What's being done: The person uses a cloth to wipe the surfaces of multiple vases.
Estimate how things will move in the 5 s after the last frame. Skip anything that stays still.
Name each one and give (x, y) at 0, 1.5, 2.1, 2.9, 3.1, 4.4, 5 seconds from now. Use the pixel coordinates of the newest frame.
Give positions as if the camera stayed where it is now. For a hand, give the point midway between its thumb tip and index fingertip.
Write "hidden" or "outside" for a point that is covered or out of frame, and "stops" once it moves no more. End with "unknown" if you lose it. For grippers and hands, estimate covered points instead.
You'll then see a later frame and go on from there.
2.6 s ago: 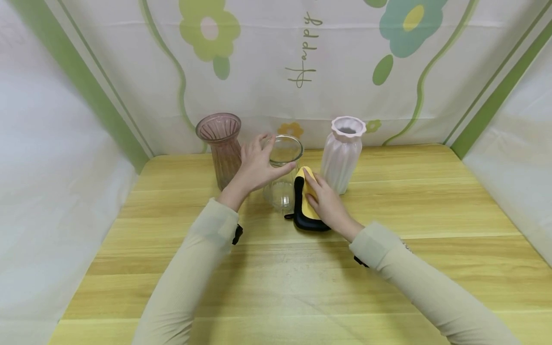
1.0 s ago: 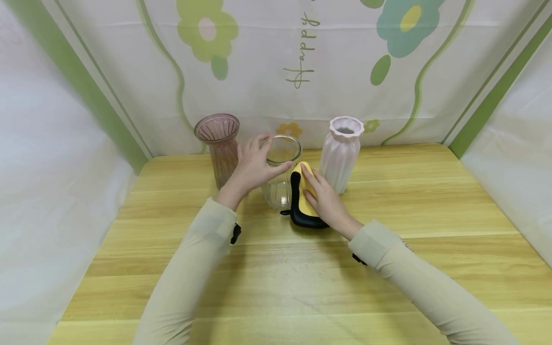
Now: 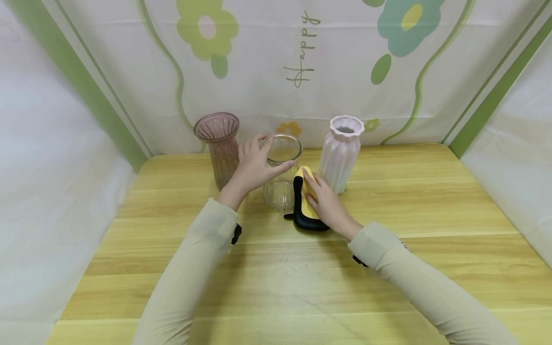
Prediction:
yellow and black cleaning cloth: (305, 200) (305, 189) (304, 197) (302, 190) stops
right hand: (304, 181) (306, 169) (304, 177) (303, 170) stops

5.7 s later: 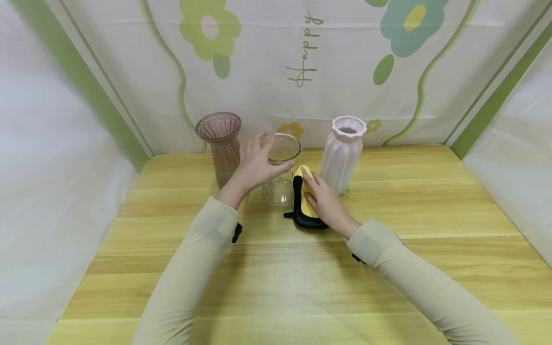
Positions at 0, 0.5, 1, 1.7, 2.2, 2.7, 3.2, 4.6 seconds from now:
yellow and black cleaning cloth: (305, 198) (303, 187) (301, 192) (302, 190) (302, 193) (304, 194) (300, 187) (300, 190)
right hand: (303, 180) (303, 168) stops

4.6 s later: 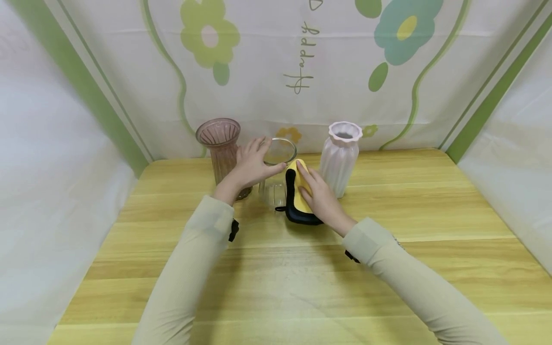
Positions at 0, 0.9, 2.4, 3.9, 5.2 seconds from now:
yellow and black cleaning cloth: (298, 194) (323, 206) (386, 187) (362, 184) (356, 188)
pale pink ribbed ceramic vase: (338, 161) (338, 161) (339, 166) (336, 173) (334, 177)
left hand: (277, 150) (288, 140) (351, 131) (348, 137) (345, 142)
right hand: (298, 174) (321, 186) (389, 165) (366, 162) (357, 165)

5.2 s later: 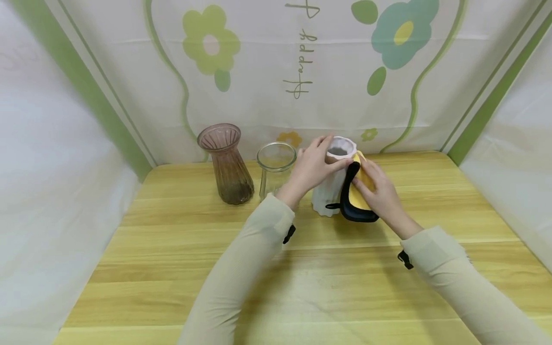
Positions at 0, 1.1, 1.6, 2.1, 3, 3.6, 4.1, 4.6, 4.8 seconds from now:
yellow and black cleaning cloth: (355, 191) (354, 214) (354, 200) (355, 190) (354, 202) (352, 197) (354, 212) (355, 193) (354, 189)
right hand: (356, 167) (355, 194) (357, 182) (358, 169) (357, 182) (356, 177) (354, 189) (357, 172) (357, 168)

